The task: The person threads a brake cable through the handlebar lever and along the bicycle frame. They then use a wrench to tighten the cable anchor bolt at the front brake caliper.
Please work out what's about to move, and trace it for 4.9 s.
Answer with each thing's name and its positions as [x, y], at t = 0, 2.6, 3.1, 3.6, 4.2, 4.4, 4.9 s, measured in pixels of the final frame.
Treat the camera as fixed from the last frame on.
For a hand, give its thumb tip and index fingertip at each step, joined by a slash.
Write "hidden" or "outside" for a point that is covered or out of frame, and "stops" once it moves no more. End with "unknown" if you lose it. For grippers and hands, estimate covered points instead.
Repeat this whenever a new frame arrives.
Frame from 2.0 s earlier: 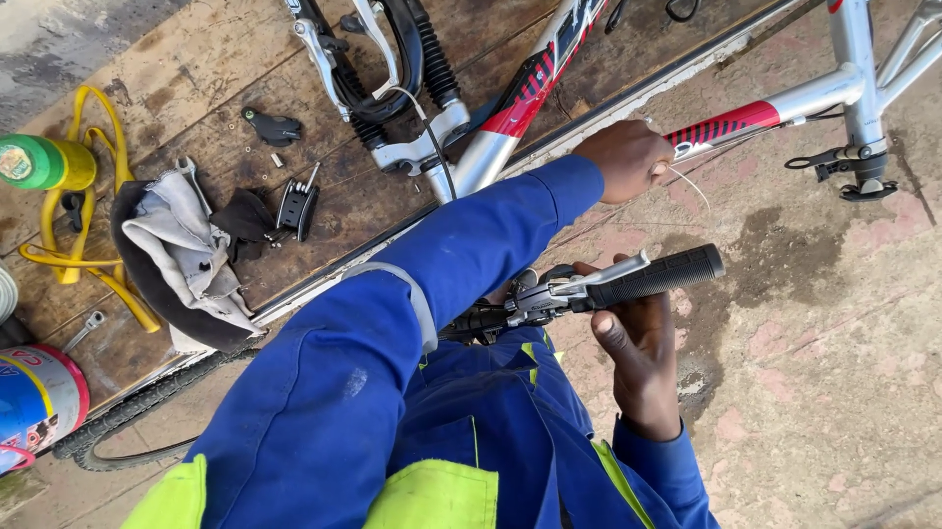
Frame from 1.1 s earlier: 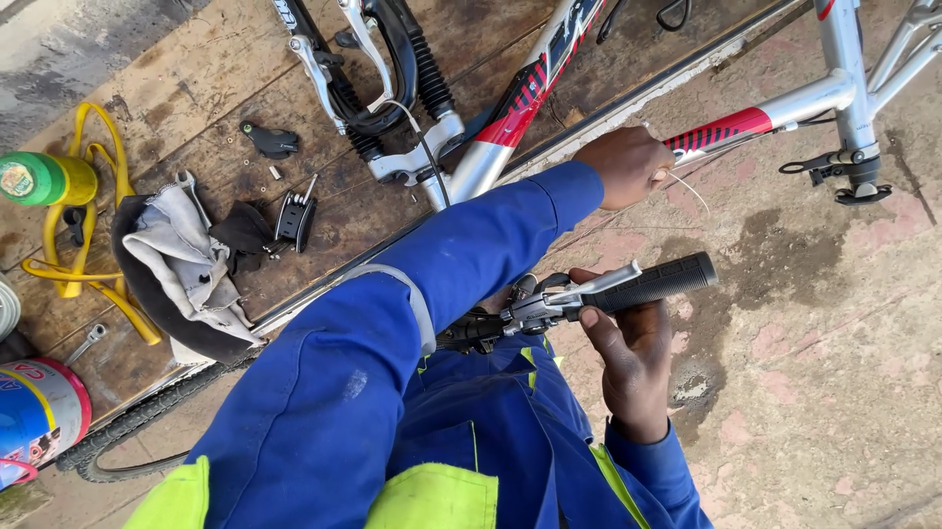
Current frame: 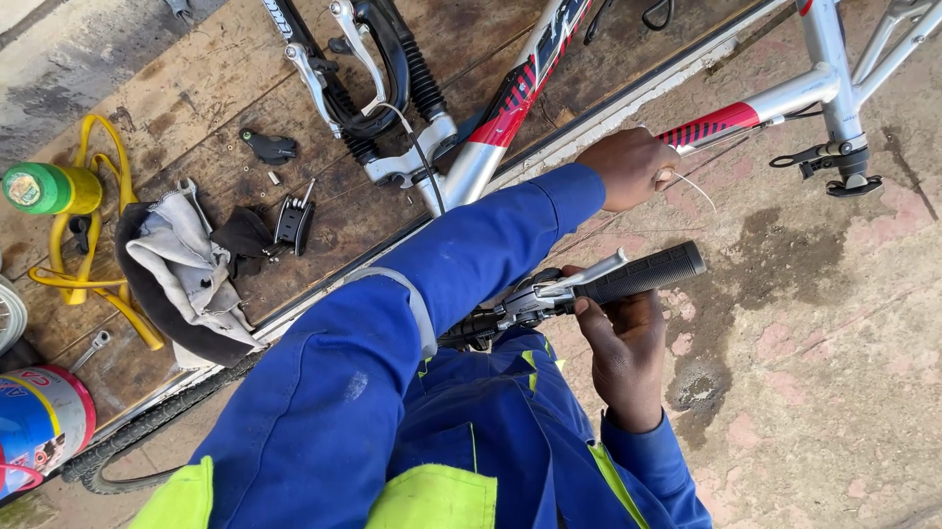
thin steel inner cable: [689, 181] [657, 163] [656, 168] [557, 254] [575, 317] [550, 324] [408, 350]
left hand: [658, 166]/[651, 183] [648, 162]/[646, 178] [648, 174]/[648, 170] [541, 277]/[555, 278] [474, 292]/[511, 296] [539, 344]/[567, 352] [344, 324]/[357, 353]

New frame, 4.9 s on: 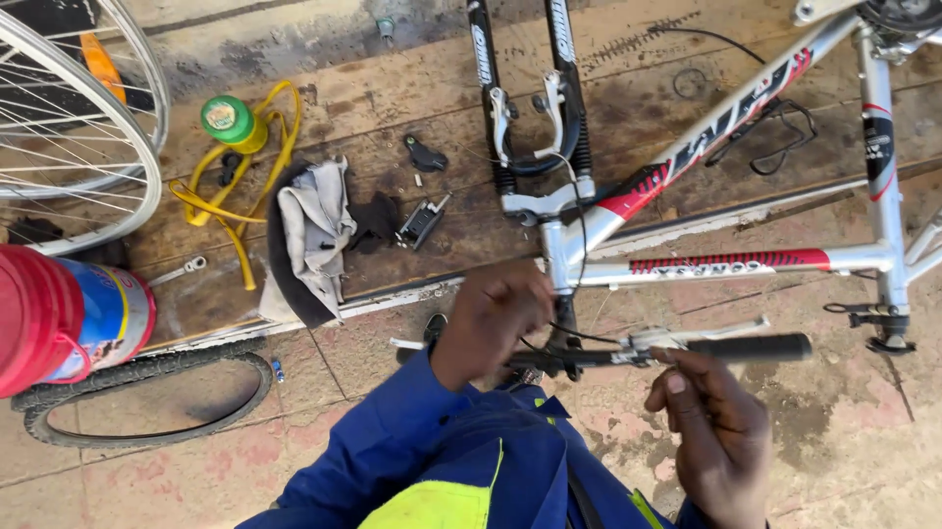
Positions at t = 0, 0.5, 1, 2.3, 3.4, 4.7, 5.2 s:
thin steel inner cable: [581, 335] [488, 290] [458, 294] [524, 333] [639, 314] [652, 326] [661, 335]
flat silver cone wrench: hidden hidden hidden hidden [520, 229] [548, 222] [543, 225]
left hand: [543, 294]/[552, 319] [488, 290]/[499, 290] [448, 271]/[451, 275] [367, 202]/[382, 214] [508, 223]/[495, 203] [532, 218]/[530, 192] [465, 184]/[471, 172]
right hand: [670, 382]/[654, 352] [508, 325]/[502, 326] [469, 311]/[469, 303] [539, 335]/[530, 324] [611, 340]/[589, 335] [648, 330]/[626, 322] [638, 335]/[625, 320]

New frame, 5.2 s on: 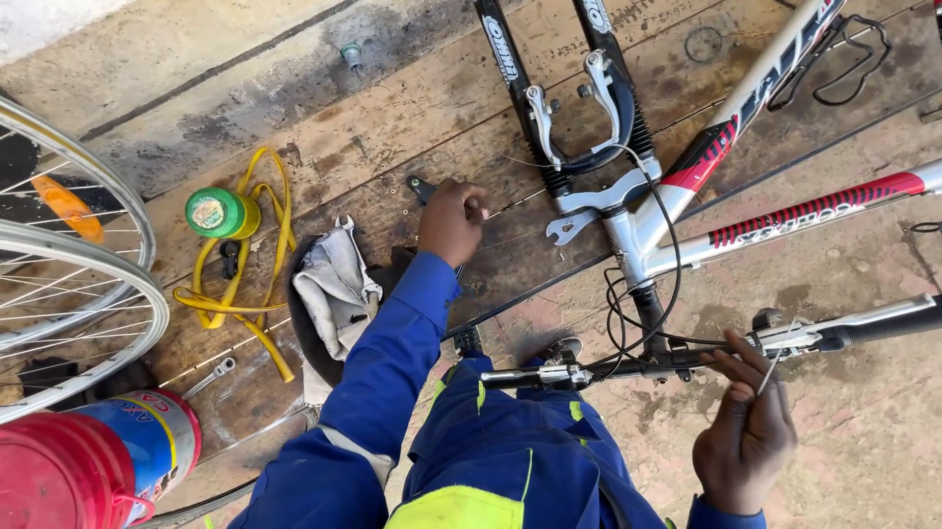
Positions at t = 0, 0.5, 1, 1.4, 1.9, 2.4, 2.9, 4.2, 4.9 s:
thin steel inner cable: [767, 375] hidden hidden hidden [528, 199] [522, 198] [511, 207] hidden [519, 213]
left hand: [482, 212]/[485, 198] [489, 222]/[491, 210] [486, 228]/[483, 225] [506, 218]/[501, 214] [506, 214]/[505, 209] [506, 213]/[504, 206] [504, 210]/[506, 206] [504, 235]/[498, 225] [513, 222]/[513, 205]
right hand: [742, 381]/[715, 357] [630, 312]/[618, 286] [568, 222]/[564, 220] [557, 209]/[550, 204] [550, 201]/[547, 200] [543, 199]/[537, 197] [525, 198]/[521, 199] [547, 229]/[544, 225] [537, 214]/[530, 211]

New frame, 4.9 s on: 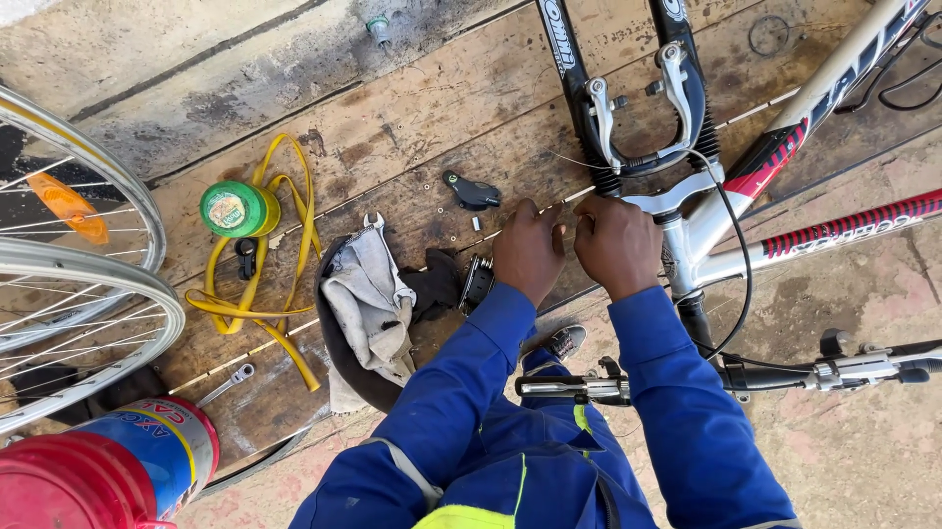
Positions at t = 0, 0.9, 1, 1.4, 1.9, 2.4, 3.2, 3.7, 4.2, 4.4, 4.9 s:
thin steel inner cable: [568, 217] [563, 213] [557, 214] [554, 198] [594, 257] [628, 359] outside outside [771, 501] [775, 485] [806, 490]
left hand: [560, 227]/[560, 208] [536, 236]/[539, 232] [532, 237]/[534, 233] [524, 238]/[527, 235] [569, 277]/[588, 296] [616, 334]/[626, 367] [746, 446]/[786, 431] [777, 500]/[800, 486] [763, 476]/[786, 462] [748, 466]/[772, 455] [766, 483]/[756, 491]
right hand: [589, 220]/[579, 216] [565, 239]/[570, 232] [563, 235]/[566, 232] [561, 236]/[568, 234] [582, 297]/[586, 301] [620, 371]/[618, 366] outside/[822, 520] outside [770, 511]/[772, 513] [772, 503]/[772, 511] [783, 510]/[795, 528]

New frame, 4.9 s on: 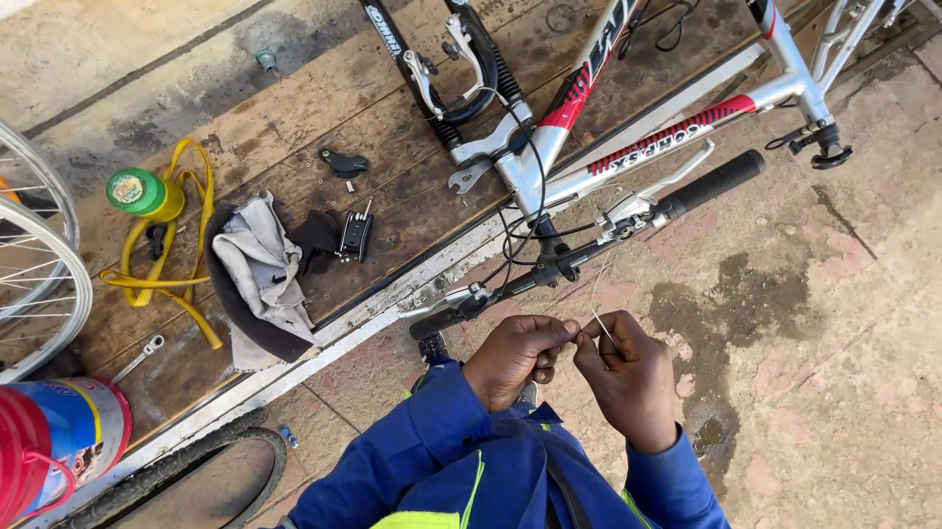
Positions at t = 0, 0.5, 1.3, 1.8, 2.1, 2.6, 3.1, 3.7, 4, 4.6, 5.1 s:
thin steel inner cable: [599, 322] [585, 305] [549, 309] [546, 324] [545, 328] [542, 329] [548, 333] [508, 330] [428, 317] [560, 349] [560, 346]
left hand: [574, 329]/[572, 340] [540, 308]/[542, 317] [526, 299]/[536, 298] [531, 317]/[537, 322] [530, 319]/[537, 324] [530, 319]/[538, 320] [543, 334]/[546, 341] [424, 274]/[429, 285] [237, 248]/[240, 271] [548, 335]/[550, 347] [527, 322]/[559, 303]
right hand: [579, 339]/[588, 350] [580, 326]/[585, 312] [565, 325]/[554, 315] [564, 336]/[552, 328] [560, 341]/[548, 340] [557, 345]/[540, 349] [548, 346]/[545, 338] [563, 372]/[562, 375] [615, 389]/[613, 387] [571, 358]/[551, 349] [581, 364]/[576, 363]

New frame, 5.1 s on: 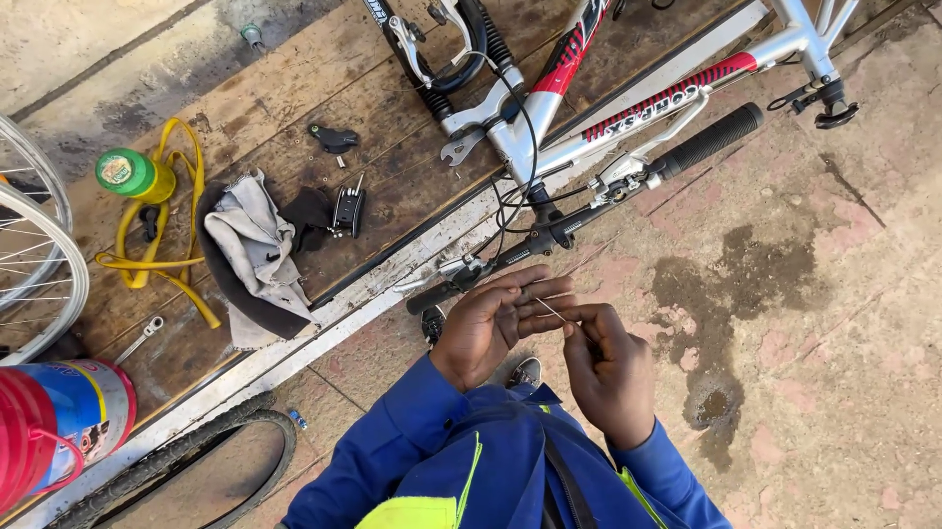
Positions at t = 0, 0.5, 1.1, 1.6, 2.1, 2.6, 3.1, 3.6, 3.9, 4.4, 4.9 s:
thin steel inner cable: [552, 310] [548, 309] [539, 308] [533, 315] [528, 315] [530, 320] [543, 323] [554, 325] [556, 327] [562, 332] [575, 339]
left hand: [518, 288]/[551, 269] [524, 292]/[555, 273] [516, 292]/[549, 272] [519, 303]/[548, 279] [512, 309]/[546, 273] [510, 308]/[539, 273] [526, 311]/[542, 306] [535, 320]/[548, 310] [542, 329]/[549, 315] [551, 330]/[565, 319] [565, 347]/[572, 343]
right hand: [573, 328]/[568, 327] [561, 322]/[556, 319] [556, 323]/[551, 320] [546, 327]/[540, 327] [546, 327]/[533, 332] [539, 324]/[525, 323] [550, 327]/[538, 327] [566, 331]/[556, 331] [565, 334]/[556, 336] [569, 340]/[563, 345] [567, 356]/[564, 362]

